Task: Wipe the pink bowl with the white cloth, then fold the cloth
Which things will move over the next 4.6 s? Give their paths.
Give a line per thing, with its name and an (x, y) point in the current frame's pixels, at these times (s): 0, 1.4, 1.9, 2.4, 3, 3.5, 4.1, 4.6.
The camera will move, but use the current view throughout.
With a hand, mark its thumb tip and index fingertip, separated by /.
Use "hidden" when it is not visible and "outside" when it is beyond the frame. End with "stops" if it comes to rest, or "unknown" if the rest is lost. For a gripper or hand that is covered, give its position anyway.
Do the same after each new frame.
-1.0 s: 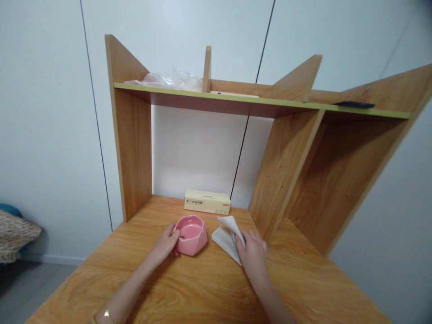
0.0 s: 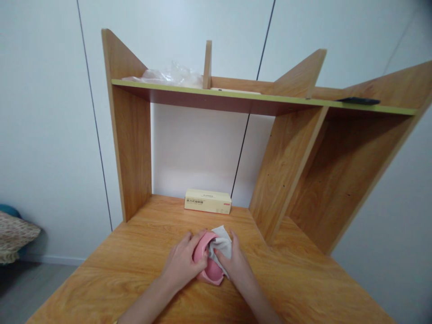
pink bowl: (208, 259) (207, 252) (213, 257) (210, 249) (210, 254) (211, 250) stops
white cloth: (221, 246) (225, 251) (227, 243) (225, 252) (226, 249) (225, 255) (225, 250) (225, 254)
left hand: (203, 254)/(206, 232) (209, 262)/(200, 225) (205, 271)/(210, 233) (208, 265)/(203, 228) (199, 266)/(205, 231) (212, 263)/(202, 224) (207, 263)/(201, 227) (210, 262)/(196, 225)
right hand: (220, 248)/(226, 230) (225, 249)/(230, 228) (224, 248)/(234, 224) (223, 247)/(232, 226) (224, 251)/(231, 225) (224, 249)/(233, 227) (224, 242)/(236, 226) (227, 247)/(232, 228)

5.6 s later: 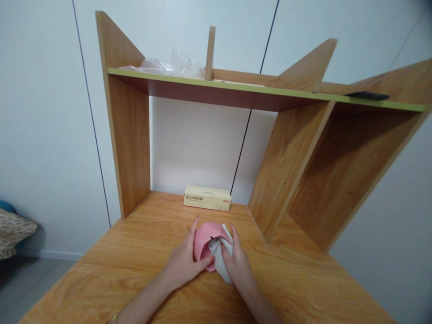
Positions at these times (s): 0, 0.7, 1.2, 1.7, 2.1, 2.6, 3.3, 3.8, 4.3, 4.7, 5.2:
white cloth: (222, 252) (222, 251) (223, 248) (223, 250) (224, 249) (220, 251) (235, 242) (236, 242) (237, 240) (230, 244) (225, 251)
left hand: (209, 259)/(196, 221) (205, 259)/(205, 226) (207, 260)/(202, 224) (209, 258)/(194, 220) (207, 258)/(203, 227) (200, 250)/(202, 227) (189, 247)/(197, 225) (192, 258)/(200, 226) (196, 243)/(196, 225) (204, 244)/(197, 225) (211, 260)/(206, 227)
right hand: (225, 246)/(231, 226) (224, 244)/(232, 224) (225, 241)/(237, 222) (227, 245)/(234, 224) (227, 241)/(238, 221) (221, 242)/(234, 220) (244, 227)/(252, 221) (244, 227)/(252, 221) (248, 229)/(254, 220) (236, 230)/(245, 220) (221, 244)/(231, 224)

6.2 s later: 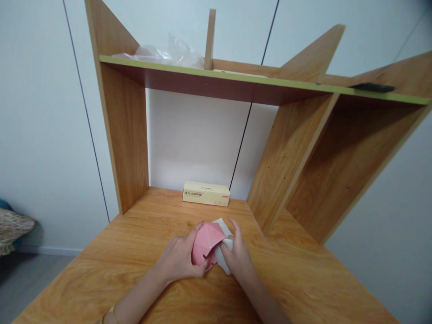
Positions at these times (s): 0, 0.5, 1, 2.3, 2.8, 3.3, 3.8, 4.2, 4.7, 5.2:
pink bowl: (207, 244) (205, 238) (195, 225) hidden (239, 226) stops
white cloth: (223, 245) (224, 243) (230, 245) (210, 277) (210, 277) (216, 274) (210, 239) (204, 237) (200, 236) (200, 236)
left hand: (207, 261)/(203, 222) (202, 239)/(198, 225) (188, 223)/(187, 223) (193, 227)/(197, 229) (195, 230)/(198, 235) (196, 249)/(197, 246) (179, 229)/(179, 230) (173, 225)/(170, 228) stops
right hand: (223, 241)/(229, 220) (226, 234)/(233, 217) (234, 236)/(235, 235) unknown

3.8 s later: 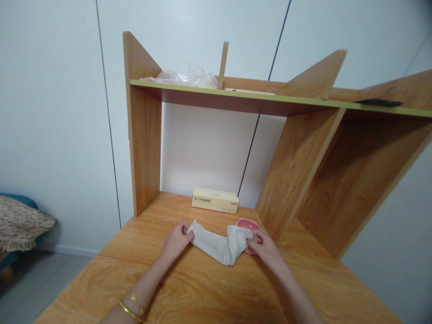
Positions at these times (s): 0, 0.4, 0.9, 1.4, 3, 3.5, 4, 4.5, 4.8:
white cloth: (220, 245) (214, 243) (210, 241) (210, 242) (219, 250) (221, 252) (224, 256) (223, 252) (209, 247)
left hand: (190, 233)/(189, 234) (184, 229)/(181, 232) (180, 229)/(178, 231) (181, 230)/(179, 233) (181, 225)/(180, 228) (182, 229)/(184, 224) (212, 255)/(219, 250) (214, 261)/(218, 250) (188, 232)/(190, 228)
right hand: (246, 240)/(251, 243) (245, 246)/(242, 242) (246, 242)/(245, 253) (241, 242)/(236, 240) unknown

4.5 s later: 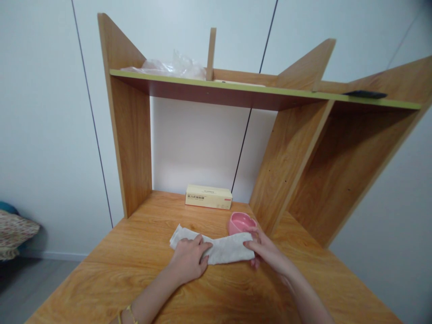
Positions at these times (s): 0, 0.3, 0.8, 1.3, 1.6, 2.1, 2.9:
white cloth: (216, 249) (202, 245) (196, 242) (191, 244) (198, 246) (250, 256) (252, 256)
left hand: (207, 258)/(212, 247) (180, 231)/(183, 226) (165, 221)/(167, 223) (174, 229)/(175, 230) (173, 228)/(174, 230) (176, 229)/(176, 232) (182, 238)/(188, 232)
right hand: (243, 242)/(242, 232) (214, 225)/(214, 207) (174, 230)/(182, 211) (206, 239)/(211, 252) (215, 250)/(224, 259) (262, 259)/(277, 270) (208, 257)/(201, 255)

